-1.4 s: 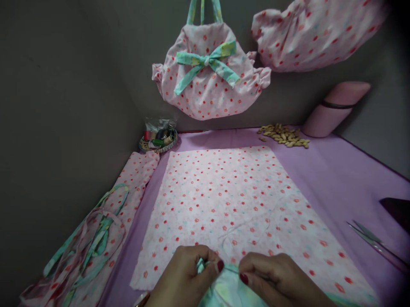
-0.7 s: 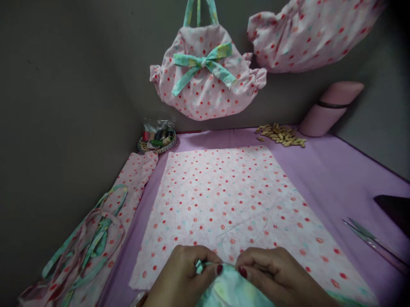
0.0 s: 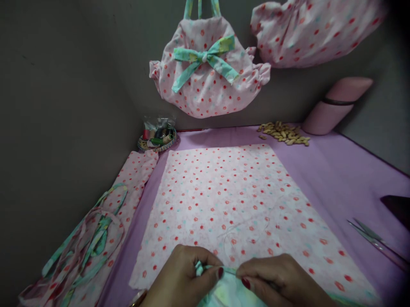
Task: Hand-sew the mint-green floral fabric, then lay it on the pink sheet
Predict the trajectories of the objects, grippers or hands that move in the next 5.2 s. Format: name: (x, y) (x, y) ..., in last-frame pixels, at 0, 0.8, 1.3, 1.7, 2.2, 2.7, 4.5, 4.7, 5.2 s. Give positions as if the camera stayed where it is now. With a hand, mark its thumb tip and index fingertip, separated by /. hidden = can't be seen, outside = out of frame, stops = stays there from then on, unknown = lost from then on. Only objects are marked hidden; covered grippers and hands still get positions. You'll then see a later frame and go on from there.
mint-green floral fabric: (229, 291) (228, 290) (234, 294) (235, 296) (232, 293) (255, 296) outside outside outside
sewing needle with thread: (233, 272) (230, 270) (227, 263) (225, 259) (222, 252) (227, 250) outside (271, 222) (245, 286)
left hand: (220, 268)/(227, 278) (217, 269)/(225, 280) (214, 276)/(221, 294) (216, 271)/(223, 287) (219, 263)/(230, 270) (225, 273)/(239, 283) (237, 297)/(243, 304) (233, 298)/(244, 305) (234, 301)/(246, 305)
right hand: (245, 279)/(252, 306) (243, 284)/(262, 300) unknown

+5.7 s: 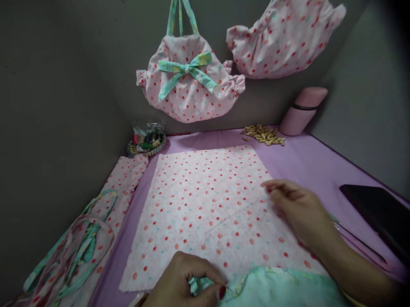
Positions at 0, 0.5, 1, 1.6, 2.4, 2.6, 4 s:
mint-green floral fabric: (275, 288) (250, 288) (232, 287) (231, 282) (228, 284) (227, 285) (225, 294)
sewing needle with thread: (266, 188) (234, 257) (226, 263) (227, 253) (221, 266) (221, 266) (223, 285)
left hand: (218, 289)/(231, 292) (223, 271)/(223, 278) (217, 267)/(218, 273) (208, 268)/(218, 269) (210, 270)/(215, 271) (209, 269)/(215, 273) (223, 283)/(228, 295)
right hand: (267, 192)/(271, 188) (234, 257)/(241, 271) (233, 270)/(234, 282) (232, 250)/(237, 268) (232, 266)/(234, 290) (233, 268)/(239, 296) (228, 283)/outside

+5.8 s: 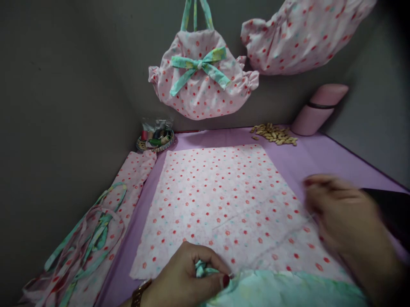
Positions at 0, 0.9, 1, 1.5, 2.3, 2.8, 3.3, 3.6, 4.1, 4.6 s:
mint-green floral fabric: (279, 290) (279, 290) (272, 289) (265, 287) (232, 280) (226, 280) stops
sewing needle with thread: hidden (282, 182) (248, 221) (246, 229) (240, 247) (228, 257) (227, 260) (226, 260) (225, 259) (221, 256)
left hand: (231, 280)/(234, 284) (231, 281)/(232, 286) (231, 280)/(232, 285) (232, 274)/(232, 283) (220, 257)/(222, 261) (218, 256)/(222, 263) (218, 258)/(221, 261) (219, 256)/(222, 263) (217, 260)/(224, 265) (213, 258)/(216, 278)

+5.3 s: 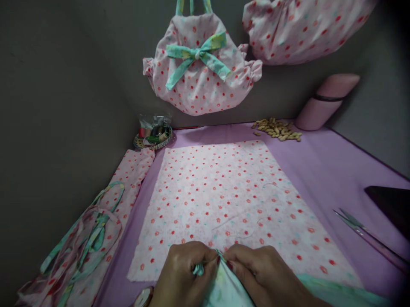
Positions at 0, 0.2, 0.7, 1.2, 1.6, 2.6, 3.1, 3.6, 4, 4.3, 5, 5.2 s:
mint-green floral fabric: (225, 287) (225, 288) (223, 285) (226, 286) (242, 287) (261, 286) outside outside (235, 298) (231, 288) (265, 300) (250, 300)
sewing needle with thread: (220, 253) (219, 253) (221, 248) (223, 252) (229, 248) (287, 257) (296, 266) (307, 278) (219, 252) (223, 233) (318, 167) (226, 264)
left hand: (212, 258)/(215, 277) (212, 258)/(214, 278) (213, 249)/(220, 255) (219, 255)/(226, 261) (219, 260)/(230, 265) (210, 246)/(217, 250) (209, 251)/(216, 256) (210, 261)/(217, 264) (214, 261)/(221, 265) (219, 255)/(224, 259) (226, 271)/(225, 275) (225, 269)/(222, 273)
right hand: (230, 260)/(224, 276) (230, 261)/(224, 275) (227, 260)/(232, 268) (232, 255)/(232, 270) (230, 234)/(227, 231) (285, 248)/(303, 265) unknown

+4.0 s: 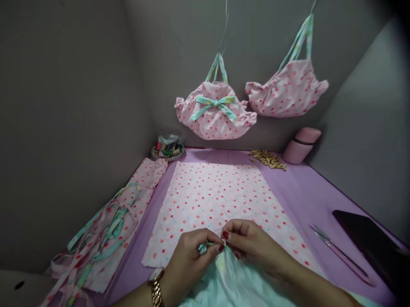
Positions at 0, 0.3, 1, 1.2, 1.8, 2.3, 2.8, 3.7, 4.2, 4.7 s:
mint-green floral fabric: (234, 283) (230, 279) (257, 288) (245, 288) (254, 288) (248, 287) (249, 286) (275, 295) (247, 267) (234, 267)
sewing needle with thread: (224, 239) (228, 226) (293, 185) (229, 249) (259, 201) (236, 238) (239, 226) hidden hidden (326, 126)
left hand: (221, 245)/(225, 249) (223, 243)/(227, 249) (230, 251)/(227, 260) (228, 250)/(225, 258) (229, 249)/(225, 258) (230, 247)/(225, 259) (231, 253)/(227, 259) (214, 253)/(213, 256) (179, 201)/(176, 194) (193, 206)/(191, 197)
right hand: (220, 235)/(225, 241) (227, 221)/(230, 224) (288, 185)/(294, 185) (231, 252)/(226, 251) (261, 207)/(256, 207) (234, 239)/(240, 248) (236, 223)/(242, 234) unknown

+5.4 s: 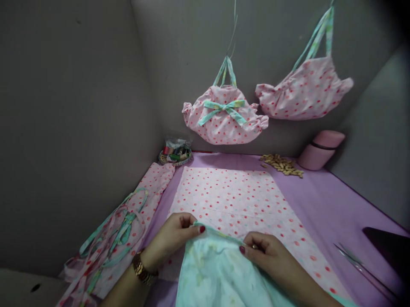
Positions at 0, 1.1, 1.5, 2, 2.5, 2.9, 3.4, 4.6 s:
mint-green floral fabric: (224, 273) (224, 273) (231, 279) (231, 278) (244, 281) (245, 276) (242, 274) (238, 276)
sewing needle with thread: (246, 245) (240, 254) (237, 261) (237, 263) (238, 255) (243, 249) (240, 262) (238, 270)
left hand: (208, 228)/(200, 233) (223, 243)/(208, 239) (231, 263)/(225, 252) (229, 259)/(232, 266) (234, 264)/(238, 271) (236, 268)/(239, 272) (235, 267)/(235, 270) (235, 266)/(236, 269)
right hand: (241, 247)/(252, 258) (238, 256)/(244, 267) (239, 262)/(241, 274) (236, 267)/(240, 274) (236, 254)/(244, 264) (246, 250)/(245, 260) (247, 260)/(250, 277) (244, 268)/(253, 296)

